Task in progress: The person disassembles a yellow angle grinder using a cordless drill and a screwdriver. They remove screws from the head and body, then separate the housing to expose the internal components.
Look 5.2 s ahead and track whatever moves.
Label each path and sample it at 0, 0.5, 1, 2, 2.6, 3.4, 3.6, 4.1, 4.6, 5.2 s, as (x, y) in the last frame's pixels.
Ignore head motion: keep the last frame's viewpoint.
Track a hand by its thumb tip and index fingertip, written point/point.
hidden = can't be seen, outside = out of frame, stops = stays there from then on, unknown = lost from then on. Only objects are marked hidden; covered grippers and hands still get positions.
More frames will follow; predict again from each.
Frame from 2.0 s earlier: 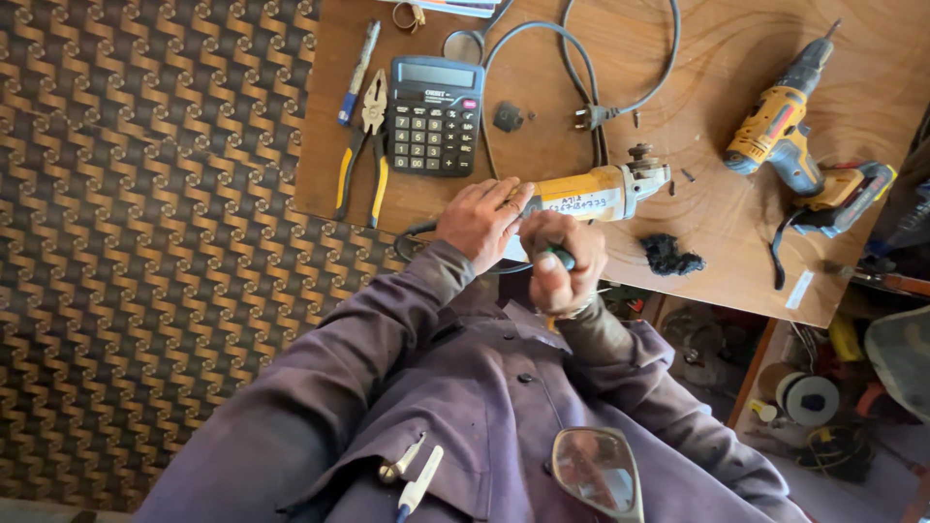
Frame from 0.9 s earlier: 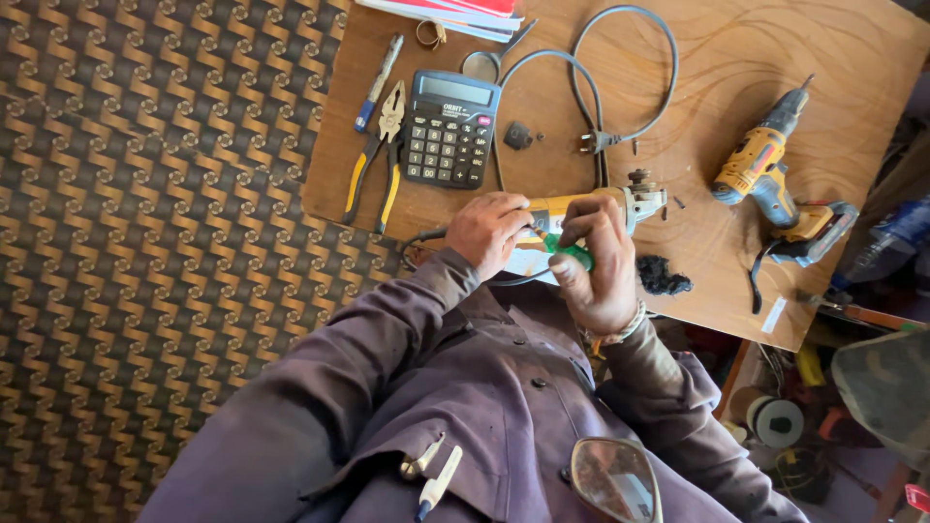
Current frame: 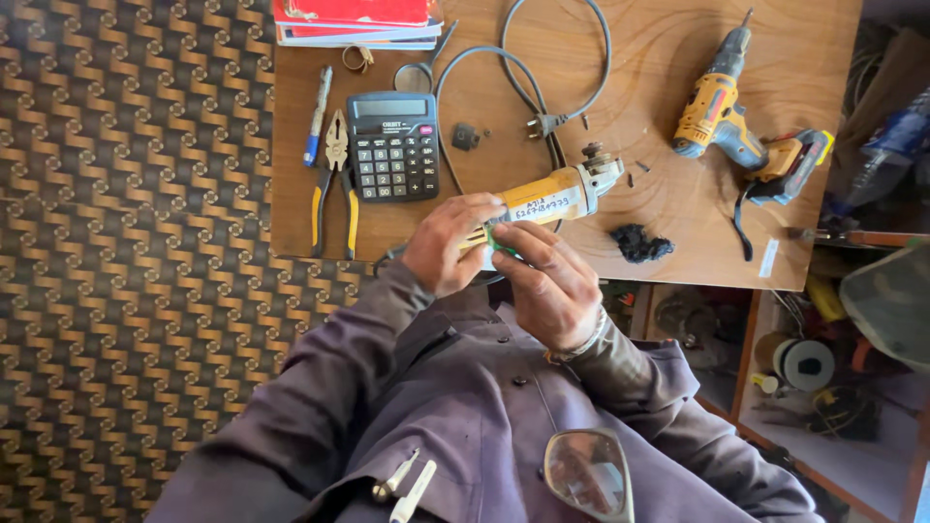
grey metal grinder gear head: (600, 174) (589, 181) (589, 188) (595, 195) (600, 193) (604, 192) (603, 186) (612, 180) (628, 173) (632, 172)
green-handled screwdriver: (501, 241) (497, 235) (504, 234) (502, 239) (512, 227) (507, 235) (517, 236) (605, 236) (571, 265) (548, 289)
left hand: (486, 247)/(498, 212) (508, 243)/(505, 218) (506, 245)/(514, 213) (511, 249)/(516, 221) (517, 238)/(500, 216) (509, 243)/(502, 214) (497, 233)/(498, 218) (488, 182)/(487, 172) (492, 239)/(495, 199) (497, 241)/(502, 197)
right hand: (509, 258)/(500, 252) (498, 248)/(514, 241) (502, 246)/(522, 229) (505, 254)/(516, 242) (507, 239)/(527, 226) (512, 247)/(530, 232) (520, 251)/(539, 238) (607, 246)/(655, 232) (597, 279)/(610, 275) (550, 301)/(554, 277)

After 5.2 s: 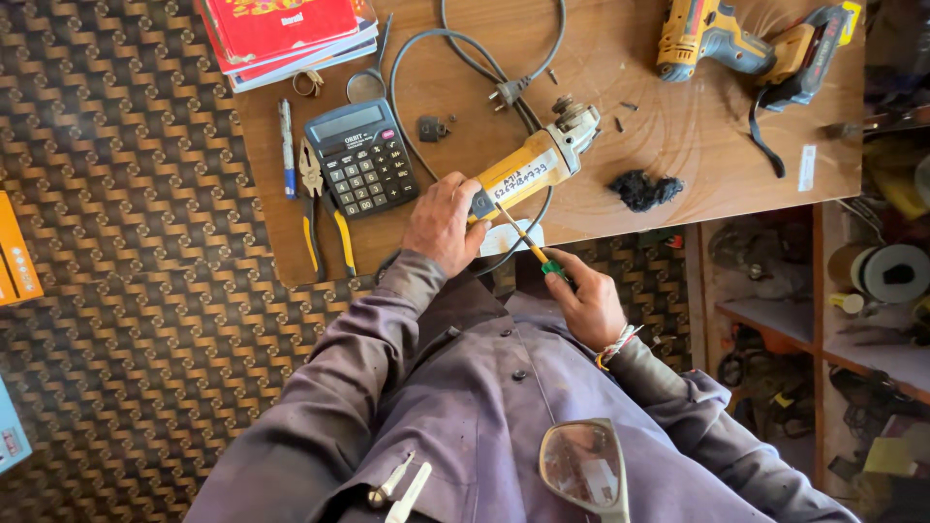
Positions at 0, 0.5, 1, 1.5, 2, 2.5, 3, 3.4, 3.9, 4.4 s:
green-handled screwdriver: (546, 263) (538, 253) (536, 237) (546, 263) (545, 275) (544, 275) (538, 273) (543, 265) (543, 261) (554, 267)

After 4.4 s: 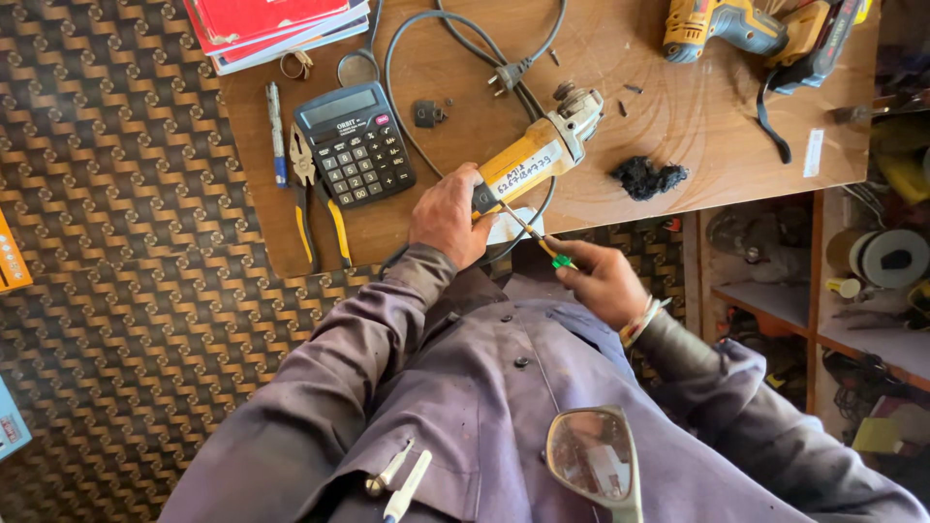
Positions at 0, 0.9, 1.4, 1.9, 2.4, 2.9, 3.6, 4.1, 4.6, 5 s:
green-handled screwdriver: (555, 257) (560, 254) (548, 270) (545, 269) (545, 261) (543, 237) (531, 243) (536, 256) (513, 236) (540, 254)
right hand: (558, 272)/(546, 237) (563, 270)/(554, 234) (553, 282)/(543, 254) (551, 277)/(543, 251) (551, 270)/(540, 243) (558, 245)/(552, 238) (558, 272)/(543, 244) (541, 268)/(536, 241) (520, 250)/(516, 230) (553, 273)/(546, 248)

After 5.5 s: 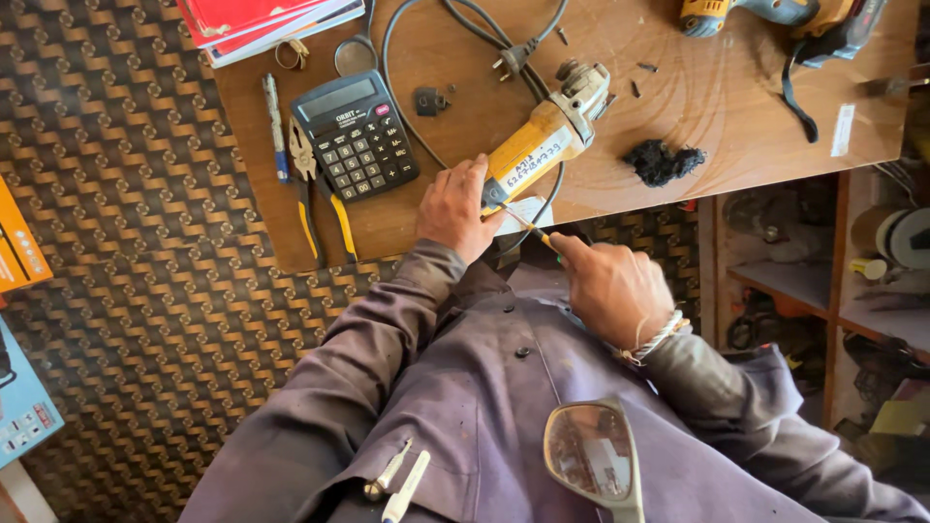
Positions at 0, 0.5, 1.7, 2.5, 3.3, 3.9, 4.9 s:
yellow angle grinder body: (525, 158) (512, 150) (518, 145) (503, 160) (529, 138) (556, 238) (580, 246)
grey metal grinder gear head: (584, 92) (563, 75) (570, 77) (569, 79) (569, 81) (657, 139) (834, 107)
green-handled screwdriver: (548, 243) (537, 237) (546, 230) (590, 232) (620, 217) (805, 102) (805, 102)
small black plastic cover: (493, 190) (487, 184) (489, 185) (433, 121) (443, 112) stops
left hand: (503, 212)/(482, 154) (502, 206)/(471, 151) (497, 191)/(491, 165) (439, 137)/(428, 114) (541, 174)/(506, 111) (579, 255)/(578, 177) (596, 298)/(619, 223)
right hand: (567, 263)/(557, 244) (549, 258)/(540, 227) (539, 241)/(538, 220) (577, 242)/(576, 222) (614, 235)/(625, 199) (670, 163)/(656, 84) (907, 63)/(778, 58)

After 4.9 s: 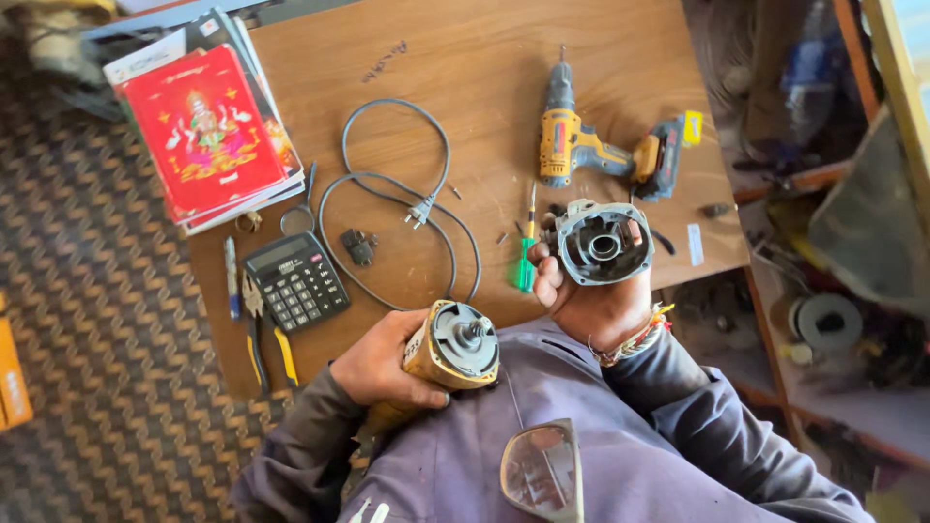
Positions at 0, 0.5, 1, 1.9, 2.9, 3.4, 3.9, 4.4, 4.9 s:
yellow angle grinder body: (432, 360) (423, 356) (458, 383) (434, 363) (449, 370) (429, 383) (446, 386) (442, 382) (440, 355)
grey metal grinder gear head: (603, 243) (552, 232) (493, 181) (512, 172) (502, 277) (500, 272) (516, 275) (506, 278) (480, 239)
left hand: (443, 404)/(469, 338) (437, 403)/(467, 336) (484, 422)/(483, 351) (457, 402)/(474, 328) (457, 328)/(466, 322) (469, 325)/(484, 293) (466, 307)/(500, 285) (456, 304)/(488, 280) (438, 262)/(473, 263)
right hand: (636, 212)/(556, 213) (567, 230)/(542, 209) (483, 202)/(494, 159) (498, 180)/(504, 156) (523, 328)/(483, 247) (515, 315)/(474, 240) (535, 334)/(482, 249) (519, 344)/(466, 245) (482, 294)/(453, 232)

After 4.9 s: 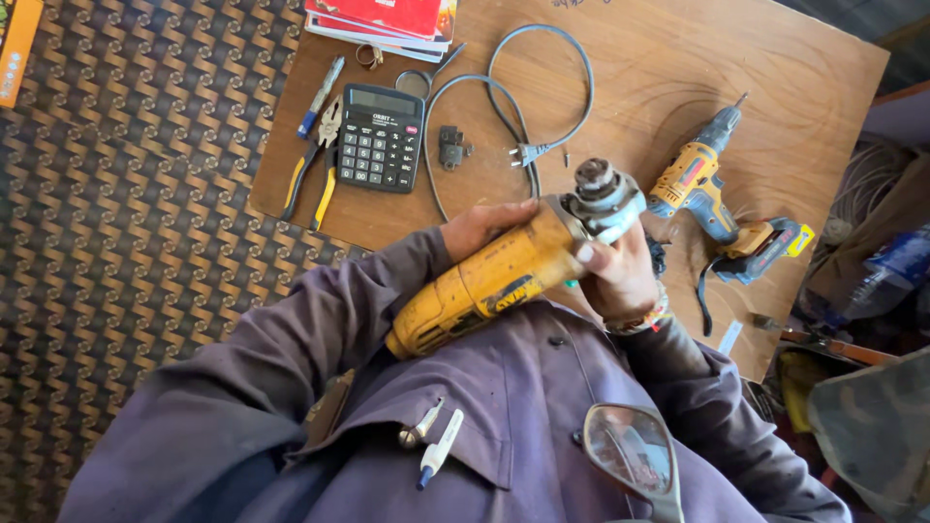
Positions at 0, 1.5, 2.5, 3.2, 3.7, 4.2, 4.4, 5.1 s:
yellow angle grinder body: (487, 283) (488, 291) (430, 239) (454, 277) (455, 309) (475, 321) (475, 313) (477, 200)
grey metal grinder gear head: (604, 203) (603, 206) (505, 126) (535, 172) (565, 215) (600, 243) (602, 220) (559, 51)
left hand: (529, 204)/(553, 227) (539, 231)/(557, 250) (448, 154)/(501, 190) (473, 170)/(540, 228) (507, 220)/(533, 246) (564, 238)/(592, 255) (568, 223)/(584, 240) (531, 68)/(555, 88)
right hand: (584, 251)/(577, 184) (614, 226)/(597, 178) (513, 125)/(532, 133) (567, 194)/(535, 143) (588, 244)/(548, 180) (620, 225)/(589, 200) (631, 205)/(589, 173) (537, 227)/(489, 208)

